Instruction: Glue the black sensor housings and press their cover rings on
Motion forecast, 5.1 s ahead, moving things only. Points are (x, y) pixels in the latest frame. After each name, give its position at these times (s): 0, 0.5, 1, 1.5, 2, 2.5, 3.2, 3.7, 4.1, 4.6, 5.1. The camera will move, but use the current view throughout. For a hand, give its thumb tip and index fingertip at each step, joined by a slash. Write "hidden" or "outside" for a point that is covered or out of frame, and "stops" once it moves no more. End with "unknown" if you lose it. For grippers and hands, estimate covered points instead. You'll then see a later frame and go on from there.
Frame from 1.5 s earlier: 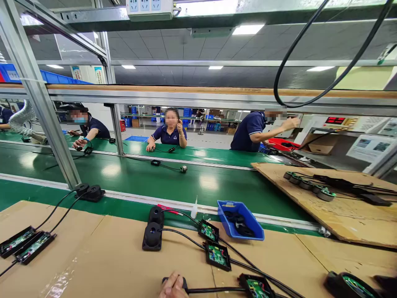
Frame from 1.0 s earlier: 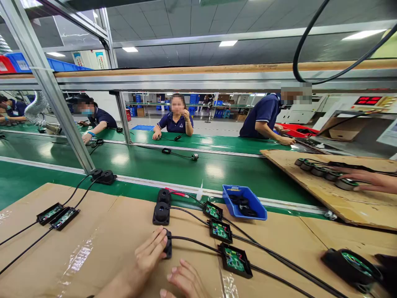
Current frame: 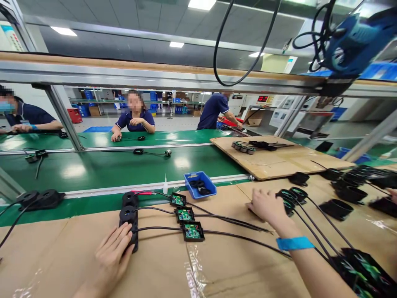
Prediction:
black sensor housing with cable and circuit box: (264, 209) (239, 211) (172, 257) (163, 268) (150, 280) (147, 262) (160, 263) stops
small white glue bottle: (166, 187) (166, 187) (166, 187) (166, 187) (166, 187) (170, 183) (224, 262) (218, 258) (210, 262) (205, 265) (203, 266)
left hand: (130, 240)/(134, 235) (164, 252)/(165, 226) (181, 244)/(173, 228) (172, 249)/(175, 247) (165, 254)/(168, 265) (164, 281)/(163, 254) (172, 295)/(171, 252) (173, 293)/(170, 255) stops
right hand: (245, 200)/(247, 196) (234, 210)/(233, 198) (208, 267)/(206, 235) (264, 274)/(259, 239) (191, 214)/(185, 202) (167, 180)/(167, 179) (223, 261)/(220, 252) (217, 249)/(214, 251) (203, 259)/(204, 255) (195, 263)/(199, 256) (195, 266)/(194, 258)

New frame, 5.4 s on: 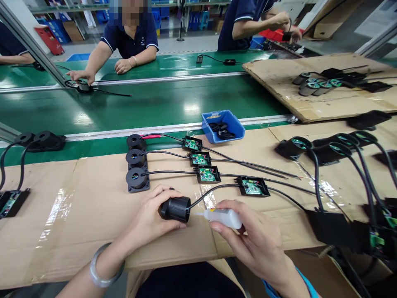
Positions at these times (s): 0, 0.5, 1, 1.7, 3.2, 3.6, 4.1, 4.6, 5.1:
black sensor housing with cable and circuit box: (176, 209) (176, 210) (176, 210) (187, 215) (185, 217) (186, 218) (187, 218) (174, 202) (173, 201)
small white glue bottle: (224, 217) (222, 220) (223, 222) (247, 220) (215, 229) (215, 225) (233, 226) (202, 125) (177, 128)
left hand: (183, 224)/(183, 198) (183, 224)/(184, 198) (181, 224)/(185, 199) (197, 240)/(189, 204) (195, 248)/(188, 210) (196, 247)/(187, 210) (195, 246)/(186, 209) (180, 215)/(174, 195) (176, 211)/(176, 192)
right hand: (215, 220)/(214, 210) (212, 223)/(212, 214) (213, 223)/(213, 215) (233, 220)/(236, 207) (205, 234)/(205, 218) (204, 226)/(203, 211) (224, 226)/(224, 214) (196, 132)/(199, 124) (170, 131)/(173, 128)

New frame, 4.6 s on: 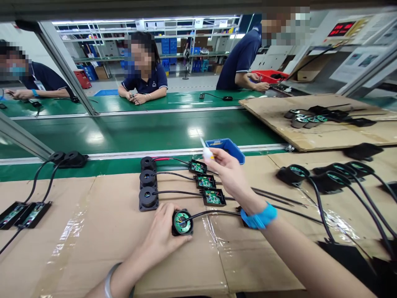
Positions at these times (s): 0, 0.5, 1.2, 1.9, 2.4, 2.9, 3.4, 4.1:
small white glue bottle: (207, 154) (185, 153) stops
black cover ring: hidden hidden (219, 149) (173, 217) (177, 216) (179, 216) stops
left hand: (188, 237)/(183, 215) (184, 233)/(184, 213) (182, 233)/(179, 209) (170, 222)/(174, 210) (172, 224)/(180, 219) (177, 227)/(185, 222) (177, 229)/(187, 221) (182, 227)/(187, 223)
right hand: (203, 158)/(205, 151) (179, 155)/(181, 152) (213, 148)/(215, 148) (198, 221)/(197, 215) (199, 213)/(196, 215) (200, 214)/(196, 215) (200, 214)/(196, 215) (204, 217)/(197, 215)

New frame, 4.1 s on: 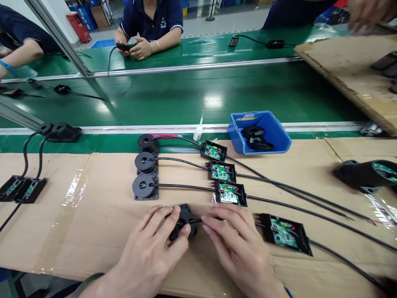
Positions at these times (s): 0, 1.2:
left hand: (181, 237)/(188, 229) (189, 205)/(190, 210)
right hand: (212, 225)/(202, 224) (185, 249)/(179, 241)

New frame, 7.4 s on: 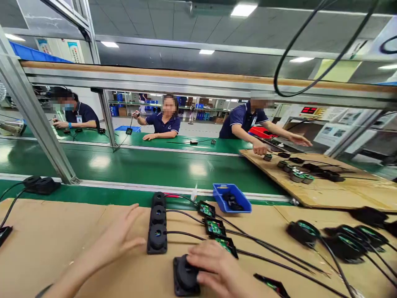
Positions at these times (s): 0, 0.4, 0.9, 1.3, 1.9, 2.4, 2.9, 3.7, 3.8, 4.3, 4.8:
black sensor housing with cable and circuit box: (158, 239) (158, 239) (158, 239) (165, 241) (160, 237) (144, 227) (104, 204) (100, 204) (100, 203) (104, 203) (90, 199)
black sensor housing with cable and circuit box: (187, 276) (182, 271) (162, 268) (163, 258) (162, 253) (139, 241) (116, 230) (79, 212) (77, 210) (79, 209) (82, 205)
black sensor housing with cable and circuit box: (158, 216) (158, 216) (158, 216) (162, 218) (160, 219) (153, 217) (113, 196) (118, 199) (117, 199) (120, 196) (101, 197)
black cover ring: (188, 272) (182, 267) (162, 264) (162, 255) hidden hidden hidden (78, 210) (77, 208) (78, 205) (87, 199)
left hand: (143, 234)/(146, 208) (186, 277)/(185, 237) (167, 275)/(168, 244) (181, 288)/(176, 221) (169, 268)/(170, 226) (137, 265)/(151, 231) unknown
right hand: (198, 270)/(188, 257) (260, 268)/(251, 252) (262, 297)/(249, 281) (220, 254)/(209, 224) (170, 223)/(150, 213) (151, 232)/(141, 216) (107, 205)/(111, 195) (132, 266)/(133, 251) (114, 278)/(118, 263) (109, 210)/(107, 199) (77, 207)/(77, 200)

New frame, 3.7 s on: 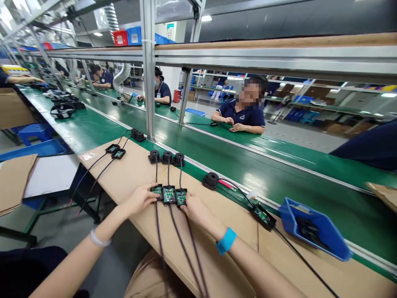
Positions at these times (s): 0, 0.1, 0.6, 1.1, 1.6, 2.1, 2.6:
black sensor housing with cable and circuit box: (167, 157) (167, 157) (168, 158) (159, 153) (171, 159) (168, 157) (168, 157)
black sensor housing with cable and circuit box: (154, 156) (154, 155) (153, 155) (155, 154) (162, 152) stops
black sensor housing with cable and circuit box: (179, 160) (178, 159) (179, 159) (166, 154) (179, 162) stops
black cover ring: (154, 155) (153, 153) (154, 152) (158, 151) stops
left hand: (155, 197)/(160, 196) (147, 192)/(150, 188) (162, 197)/(150, 177) (146, 194)/(145, 171) (147, 189)/(144, 170) (138, 183)/(136, 166) (145, 187)/(140, 170)
right hand: (179, 206)/(181, 198) (168, 204)/(170, 198) (172, 164)/(172, 156) (153, 154)/(153, 149) (172, 163)/(174, 152) (173, 160)/(174, 154) (175, 162)/(177, 156)

